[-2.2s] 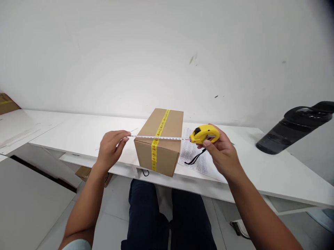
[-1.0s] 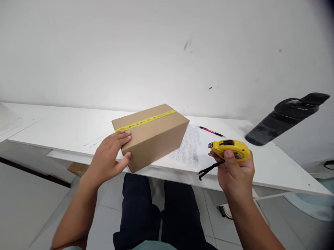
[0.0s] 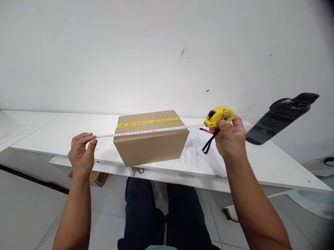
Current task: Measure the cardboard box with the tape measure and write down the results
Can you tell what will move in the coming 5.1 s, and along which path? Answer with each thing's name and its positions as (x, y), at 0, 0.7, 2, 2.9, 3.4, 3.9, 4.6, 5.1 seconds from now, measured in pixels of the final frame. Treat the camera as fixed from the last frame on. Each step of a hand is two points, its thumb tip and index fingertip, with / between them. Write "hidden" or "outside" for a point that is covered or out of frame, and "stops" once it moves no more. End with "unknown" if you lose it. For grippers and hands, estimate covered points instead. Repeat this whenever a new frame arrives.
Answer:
cardboard box with yellow tape: (151, 138) (151, 138) (154, 151) (146, 125) stops
yellow tape measure: (219, 117) (199, 124) (178, 205) (176, 199) (223, 145) (206, 144) (183, 119) (195, 181)
left hand: (96, 141)/(94, 139) (113, 143)/(113, 139) (126, 127)/(122, 115) (155, 217)/(156, 206) (113, 165)/(115, 163) (131, 175)/(140, 155) (122, 122)/(122, 122) (182, 184)/(171, 163)
right hand: (217, 122)/(223, 116) (200, 128)/(203, 118) (189, 223)/(173, 196) (181, 218)/(178, 178) (228, 154)/(226, 136) (207, 150)/(206, 133) (185, 120)/(183, 114) (198, 191)/(197, 179)

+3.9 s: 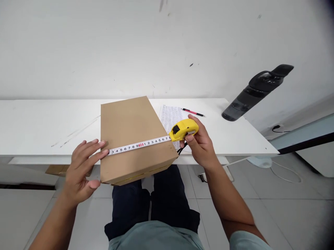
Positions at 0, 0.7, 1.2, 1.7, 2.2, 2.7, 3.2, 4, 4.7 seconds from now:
yellow tape measure: (184, 130) (161, 102) (174, 169) (179, 152) (168, 114) (171, 117) stops
red and black pen: (193, 112) (193, 112) (193, 112) (194, 108) (205, 122) (196, 119) (197, 120) stops
left hand: (97, 179)/(107, 153) (81, 111)/(81, 110) (160, 175)/(149, 153) (187, 154)/(183, 153) (172, 112)/(170, 116) (174, 115)/(172, 118) stops
right hand: (186, 136)/(186, 116) (163, 102)/(161, 95) (176, 179)/(176, 165) (199, 110)/(198, 110) (190, 111)/(187, 118) (182, 117)/(184, 124) (183, 118)/(183, 125) (183, 117)/(184, 124) (186, 117)/(187, 124)

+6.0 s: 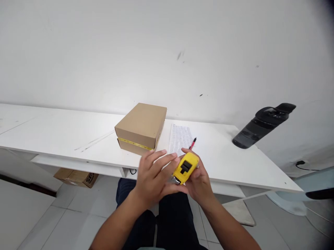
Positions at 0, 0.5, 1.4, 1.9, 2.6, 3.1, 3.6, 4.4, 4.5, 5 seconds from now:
cardboard box with yellow tape: (141, 128) (141, 127) (141, 131) (141, 131) (141, 131) (141, 131) (145, 137) (150, 144) stops
yellow tape measure: (185, 168) (196, 141) (181, 115) (179, 113) (180, 113) (173, 157) (171, 177) (200, 178) (202, 174) (191, 170)
left hand: (191, 196)/(180, 162) (151, 138)/(150, 135) (111, 144)/(112, 141) (120, 144)/(124, 139) (126, 145)/(126, 138) (150, 174)/(151, 166) unknown
right hand: (193, 169)/(181, 152) (198, 139)/(199, 134) (184, 115)/(185, 107) (184, 115)/(183, 108) (183, 114)/(181, 107) (181, 158)/(179, 142) (178, 181)/(171, 171) (204, 192)/(205, 163) (207, 185)/(217, 163) (194, 181)/(203, 165)

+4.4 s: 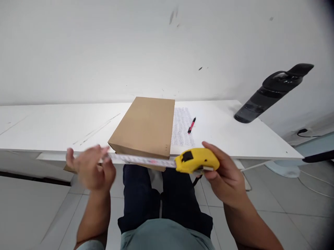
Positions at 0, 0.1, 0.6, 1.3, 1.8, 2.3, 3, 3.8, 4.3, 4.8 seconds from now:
cardboard box with yellow tape: (145, 131) (145, 131) (145, 131) (145, 131) (145, 131) (143, 124) (150, 117) stops
yellow tape measure: (197, 160) (200, 155) (188, 153) (182, 128) (190, 168) (164, 157) (167, 160) (192, 132) (179, 127) (179, 152)
left hand: (108, 154)/(108, 149) (91, 142)/(86, 134) (108, 155)/(112, 137) (115, 140)/(114, 135) (178, 181)/(177, 179) (113, 138)/(117, 131) (154, 161)/(152, 130) (107, 110)/(112, 106) (123, 121)/(127, 112) unknown
right hand: (202, 173)/(203, 144) (205, 166)/(215, 143) (192, 163)/(200, 147) (191, 138)/(193, 122) (198, 175)/(188, 155) (169, 163)/(165, 129) (170, 168)/(164, 148) (192, 141)/(199, 123) (178, 136)/(183, 118) (190, 154)/(180, 144)

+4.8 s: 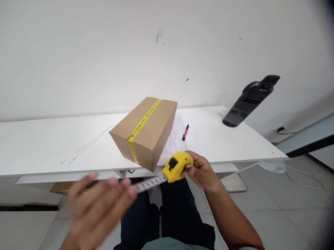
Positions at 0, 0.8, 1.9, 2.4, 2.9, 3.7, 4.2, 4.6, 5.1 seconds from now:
yellow tape measure: (177, 167) (194, 184) (183, 173) (184, 173) (185, 173) (185, 173) (185, 172) (185, 173) (180, 206)
red and black pen: (185, 133) (188, 132) (203, 124) (202, 123) (202, 123) (201, 120) (202, 119) (202, 121) (179, 137)
right hand: (189, 169)/(177, 158) (198, 129)/(191, 127) (188, 127)/(191, 133) (189, 127)/(191, 133) (190, 127)/(193, 133) (191, 127)/(193, 133) (192, 127)/(195, 133) (192, 126)/(192, 132) (191, 131)/(190, 123)

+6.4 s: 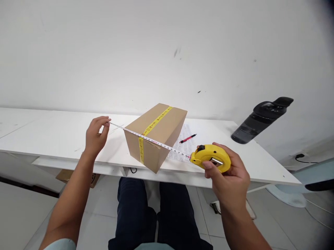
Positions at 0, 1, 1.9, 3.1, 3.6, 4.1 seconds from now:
cardboard box with yellow tape: (155, 136) (155, 136) (153, 135) (147, 137) stops
yellow tape measure: (211, 158) (200, 148) (212, 156) (198, 126) (200, 126) (177, 169)
left hand: (108, 123)/(110, 119) (130, 158)/(133, 154) (138, 144)/(143, 135) (100, 142)/(105, 134) (109, 145)/(111, 140) (168, 188)/(161, 187)
right hand: (200, 159)/(211, 145) (195, 156)/(199, 140) (214, 161)/(214, 147) (200, 130)/(206, 119) (205, 131)/(211, 119) (182, 174)/(191, 141)

